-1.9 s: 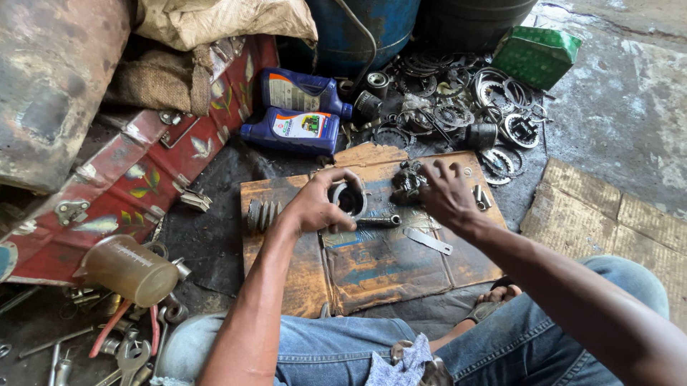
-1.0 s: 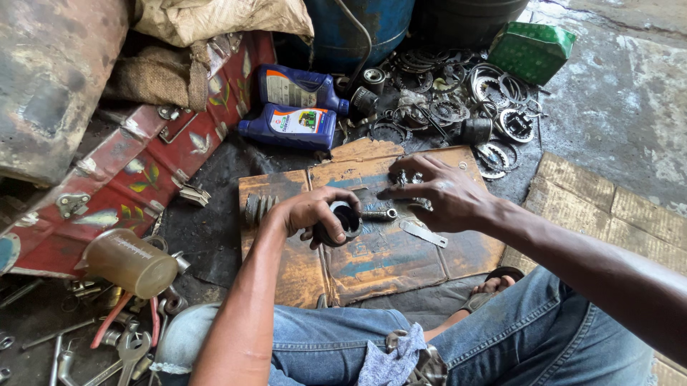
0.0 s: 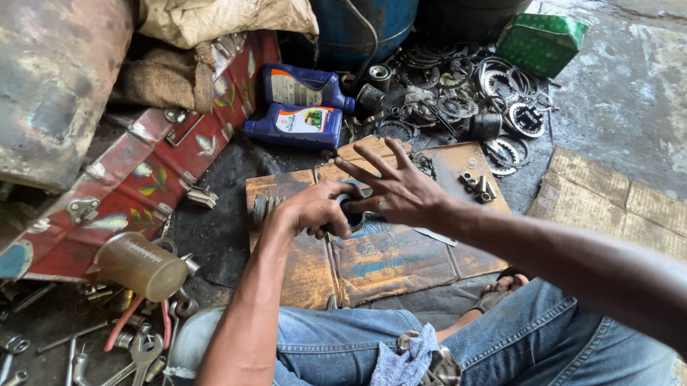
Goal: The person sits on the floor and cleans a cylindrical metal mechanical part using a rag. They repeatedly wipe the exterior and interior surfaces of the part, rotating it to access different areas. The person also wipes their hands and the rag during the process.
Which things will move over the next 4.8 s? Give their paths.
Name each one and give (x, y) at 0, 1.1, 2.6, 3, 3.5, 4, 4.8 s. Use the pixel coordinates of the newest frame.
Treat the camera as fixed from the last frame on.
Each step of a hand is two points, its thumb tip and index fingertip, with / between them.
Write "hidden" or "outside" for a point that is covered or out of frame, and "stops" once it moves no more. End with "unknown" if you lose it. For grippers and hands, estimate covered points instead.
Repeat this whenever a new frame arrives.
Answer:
black ribbed cylindrical axle boot: (349, 211) (332, 174) (327, 161) (335, 171) (330, 167) (322, 151) (356, 171)
left hand: (341, 234)/(359, 197) (344, 191)/(342, 161) (321, 144)/(340, 164) (335, 151)/(345, 178) (334, 151)/(339, 171) (338, 152)/(333, 150) (363, 176)/(345, 144)
right hand: (370, 217)/(342, 209) (402, 212)/(390, 186) (383, 209)/(374, 180) (381, 199)/(357, 178) (389, 214)/(357, 181) (406, 213)/(385, 171) (423, 193)/(429, 193)

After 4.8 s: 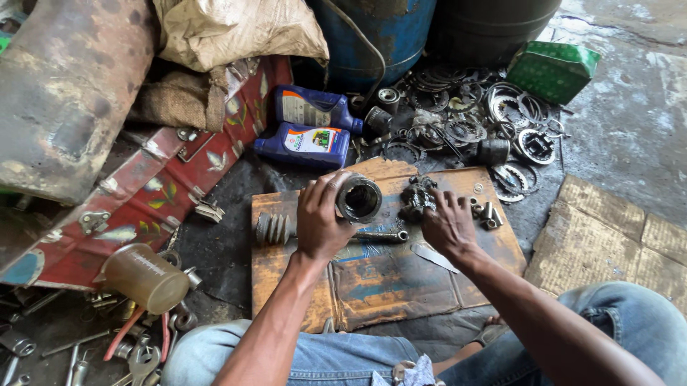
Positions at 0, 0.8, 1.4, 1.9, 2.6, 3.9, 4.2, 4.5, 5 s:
black ribbed cylindrical axle boot: (356, 199) (364, 222) (342, 225) (328, 216) (310, 207) (382, 252) (382, 268) (396, 274) (430, 289)
light blue-grey rag: (413, 373) (413, 373) (413, 373) (413, 373) (413, 373) (413, 373) (413, 373) (413, 373) outside
left hand: (364, 204)/(345, 174) (356, 215)/(351, 185) (347, 216)/(348, 186) (342, 201)/(325, 180) (332, 193)/(333, 193) (379, 264)/(369, 217) (360, 277)/(359, 234) (369, 280)/(365, 231) (412, 373)/(415, 364)
right hand: (426, 219)/(432, 220) (383, 216)/(372, 208) (369, 242)/(363, 218) (365, 239)/(353, 204) (425, 235)/(421, 212) (414, 250)/(411, 231) (418, 252)/(415, 234) stops

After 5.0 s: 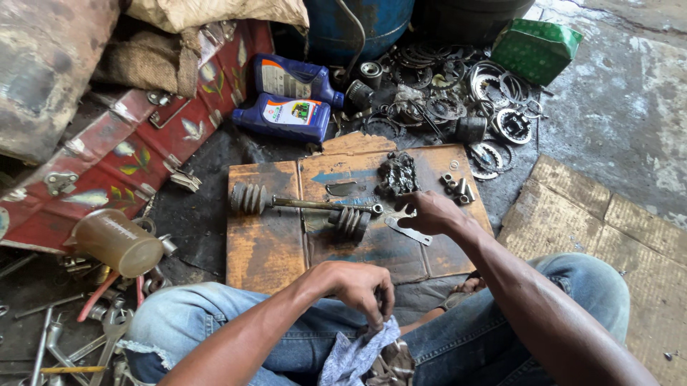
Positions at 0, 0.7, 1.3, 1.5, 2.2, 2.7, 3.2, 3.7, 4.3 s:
light blue-grey rag: (360, 352) (348, 212) (394, 192) (374, 171) (366, 168) (349, 176) (365, 209) (310, 210) (291, 183)
left hand: (377, 331)/(382, 324) (315, 159)/(317, 153) (330, 191)/(332, 163) (304, 179)/(317, 155) (275, 144)/(266, 126) (289, 142)/(284, 130) (328, 175)/(350, 190) (297, 169)/(323, 161) (281, 164)/(303, 159)
right hand: (399, 224)/(398, 208) (367, 222)/(361, 221) (406, 160)/(392, 138) (412, 164)/(399, 142) (418, 157)/(398, 143) (397, 188)/(403, 179) (297, 224)/(283, 185) (330, 214)/(300, 180) (304, 235)/(299, 211)

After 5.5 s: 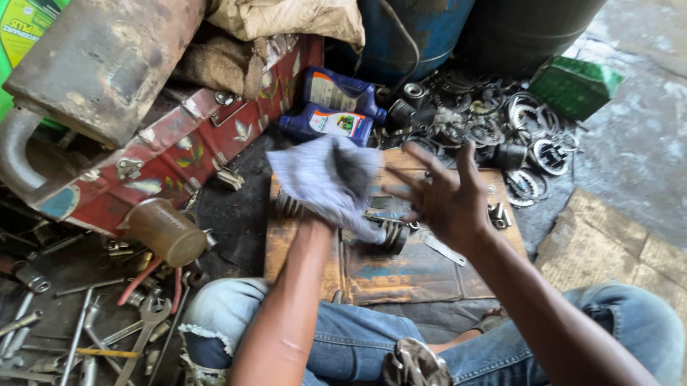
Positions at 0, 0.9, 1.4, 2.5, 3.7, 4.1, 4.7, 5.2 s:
light blue-grey rag: (327, 180) (349, 192) (396, 212) (399, 199) (374, 196) (406, 192) (426, 245) (501, 203)
left hand: (315, 148)/(338, 144) (338, 155)/(360, 154) (394, 192)/(397, 201) (349, 164)/(413, 173) (373, 169)/(381, 165) (376, 197)/(380, 170) (376, 216)/(389, 178) (374, 254)/(381, 209)
right hand: (469, 143)/(404, 143) (433, 155)/(384, 155) (403, 126)/(388, 125) (406, 189)/(401, 175) (385, 210)/(375, 198) (438, 188)/(427, 178) (421, 222)/(412, 215) (476, 209)/(472, 199)

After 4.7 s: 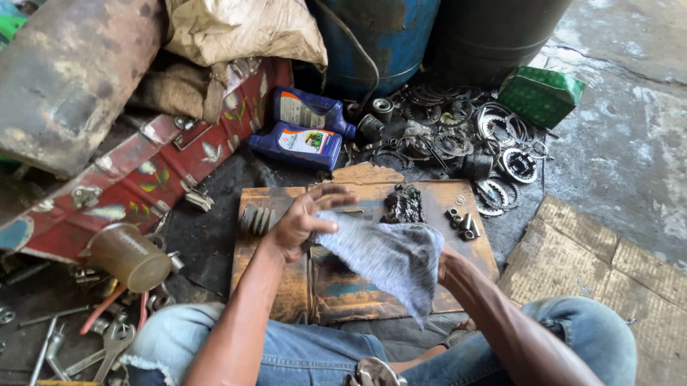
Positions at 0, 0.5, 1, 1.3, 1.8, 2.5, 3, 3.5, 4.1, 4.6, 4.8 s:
black ribbed cylindrical axle boot: (361, 251) (361, 251) (365, 248) (367, 227) (374, 246) (384, 225) (388, 243) (363, 228) (377, 226) (372, 223) (361, 234)
light blue-grey rag: (389, 255) (467, 210) (431, 228) (430, 225) (404, 246) (414, 236) (412, 242) (378, 242) (400, 232) (388, 222) (376, 235)
left hand: (333, 228)/(348, 189) (348, 263)/(355, 218) (354, 266)/(351, 238) (347, 236)/(368, 225) (377, 222)/(392, 241) (401, 241)/(391, 219) (401, 266)/(393, 245) (364, 220)/(379, 226) (375, 211)/(375, 221) (373, 208)/(378, 221) (366, 217)/(383, 224)
right hand: (384, 232)/(379, 224) (442, 217)/(439, 207) (433, 237)/(425, 210) (431, 228)/(430, 194) (382, 233)/(384, 214) (392, 238)/(384, 228) (390, 228)/(379, 230) (367, 245)/(381, 213) (377, 234)/(373, 227) (382, 216)/(373, 219) (369, 228)/(375, 211)

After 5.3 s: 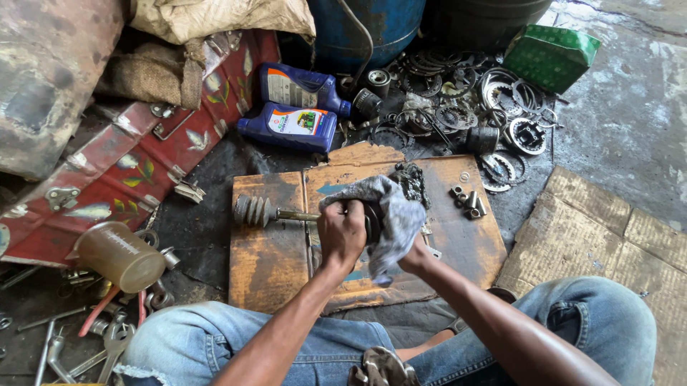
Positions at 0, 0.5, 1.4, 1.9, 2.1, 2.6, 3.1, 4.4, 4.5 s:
black ribbed cylindrical axle boot: (367, 223) (387, 238) (392, 197) (448, 167) (454, 162) (371, 213) (373, 217) (377, 222) (381, 226)
light blue-grey rag: (395, 220) (400, 219) (427, 209) (432, 200) (434, 195) (412, 231) (406, 234) (406, 241) (409, 241)
left hand: (355, 204)/(363, 220) (383, 223)/(377, 231) (392, 236)/(405, 234) (362, 222)/(357, 219) (349, 214)/(342, 205) (391, 231)/(375, 187) (366, 203)/(366, 209) (368, 209)/(368, 211) (373, 212)/(373, 215)
right hand: (372, 235)/(373, 216) (382, 212)/(376, 217) (409, 183)/(401, 184) (467, 161)/(454, 161) (477, 153)/(462, 151) (391, 197)/(381, 201) (377, 212)/(372, 215) (381, 214)/(377, 214) (395, 223)/(384, 213)

